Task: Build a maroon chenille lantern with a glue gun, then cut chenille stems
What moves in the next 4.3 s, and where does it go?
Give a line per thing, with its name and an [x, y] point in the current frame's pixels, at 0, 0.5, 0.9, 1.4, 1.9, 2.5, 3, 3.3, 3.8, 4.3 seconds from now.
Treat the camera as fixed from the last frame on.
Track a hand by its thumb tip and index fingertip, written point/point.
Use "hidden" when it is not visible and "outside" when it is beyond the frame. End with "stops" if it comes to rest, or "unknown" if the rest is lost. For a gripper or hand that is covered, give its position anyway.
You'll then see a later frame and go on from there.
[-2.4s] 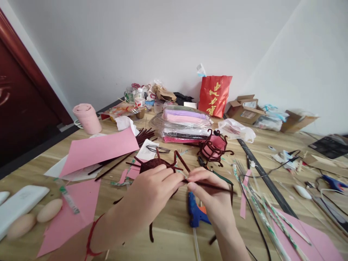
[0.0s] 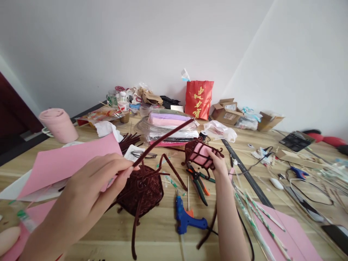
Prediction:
maroon chenille stem: [162, 138] [159, 136] [160, 136] [161, 139] [195, 151] [169, 175] [167, 180] [143, 197] [98, 201] [93, 203]
left hand: [119, 174]/[134, 170] [122, 173]/[130, 173] [124, 171]/[132, 171] [129, 176]/[135, 181] [158, 198]/[152, 208] [139, 193]/[145, 171] [144, 176]/[153, 173] [159, 192]/[161, 199] [121, 161]/[111, 156] [121, 158]/[117, 160]

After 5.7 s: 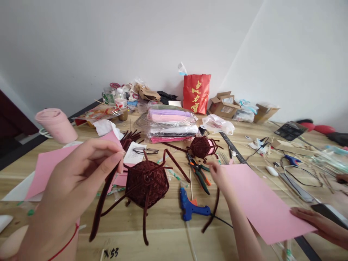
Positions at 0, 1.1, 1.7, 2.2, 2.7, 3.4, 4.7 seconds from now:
maroon chenille stem: [103, 197] [107, 208] [105, 195] [116, 203] [87, 214] [111, 209] [105, 203]
blue hot glue gun: [189, 207] [213, 182] [183, 181] [180, 175] [175, 173] [186, 188] [197, 184]
left hand: [122, 155]/[122, 152] [128, 162]/[131, 161] [114, 181]/[123, 165] [122, 187]/[120, 173] [117, 185]/[116, 174] [125, 196]/[114, 175] [118, 196]/[97, 182]
right hand: [208, 169]/[202, 167] [204, 185]/[199, 185] [187, 186]/[183, 193] [186, 190]/[182, 199] [183, 189]/[180, 199] [187, 196]/[188, 190] [192, 189]/[192, 187]

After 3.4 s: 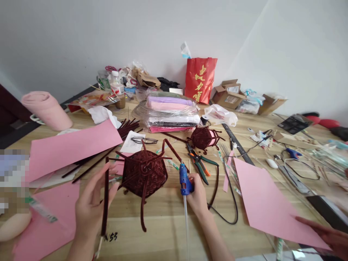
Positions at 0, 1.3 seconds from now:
maroon chenille stem: [106, 199] [99, 193]
blue hot glue gun: [185, 181] [198, 177]
left hand: [120, 186]/[108, 165] [114, 186]/[88, 172]
right hand: [185, 186]/[187, 180] [191, 180]/[191, 178]

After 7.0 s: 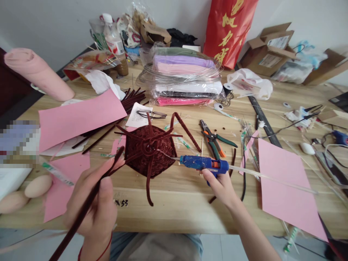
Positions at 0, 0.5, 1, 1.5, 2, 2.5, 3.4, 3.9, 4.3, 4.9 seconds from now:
maroon chenille stem: hidden hidden [82, 214] [184, 212] [180, 165] [172, 157] [170, 155] [170, 155] [170, 156] [173, 157]
blue hot glue gun: [206, 165] [208, 166] [200, 173] [192, 171] [194, 179] stops
right hand: [200, 169]/[198, 172] [203, 170]/[201, 174] [202, 175]/[200, 171] [202, 184]/[193, 173] [196, 176]/[195, 179] [190, 165]/[189, 166] [185, 164]/[183, 165] [183, 162]/[180, 164] [181, 162]/[179, 164] [176, 159]/[180, 162]

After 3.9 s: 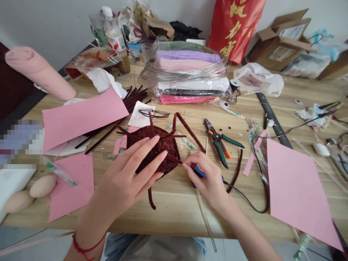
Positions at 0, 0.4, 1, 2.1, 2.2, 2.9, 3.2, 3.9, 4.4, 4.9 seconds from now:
left hand: [156, 169]/[167, 154] [156, 169]/[165, 153] [166, 175]/[173, 156] [168, 173]/[172, 156] [166, 173]/[172, 156] [143, 145]/[155, 130] [147, 141]/[159, 131] [129, 152]/[137, 132] [124, 181]/[137, 169] [135, 178]/[146, 166]
right hand: [187, 166]/[184, 168] [185, 165]/[183, 168] [179, 162]/[183, 164] [173, 162]/[181, 163] [172, 163]/[180, 163] [191, 160]/[202, 174] [173, 155]/[190, 168] [237, 136]/[240, 163] [189, 169]/[181, 156] [170, 162]/[166, 158]

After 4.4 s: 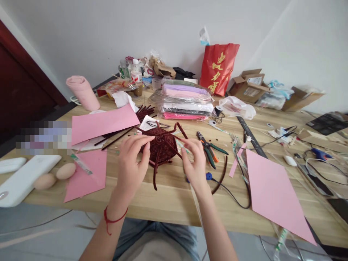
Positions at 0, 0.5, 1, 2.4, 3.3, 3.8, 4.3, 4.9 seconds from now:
left hand: [148, 145]/[156, 140] [153, 148]/[159, 142] [162, 151]/[169, 143] [195, 175]/[195, 166] [167, 160]/[173, 160] [172, 163]/[178, 163] [171, 163]/[174, 162] [154, 159]/[160, 166]
right hand: [184, 148]/[179, 141] [172, 148]/[169, 146] [171, 146]/[171, 147] [211, 148]/[216, 153] [187, 152]/[198, 160] [186, 154]/[197, 161] [186, 155]/[196, 161] [185, 151]/[194, 161]

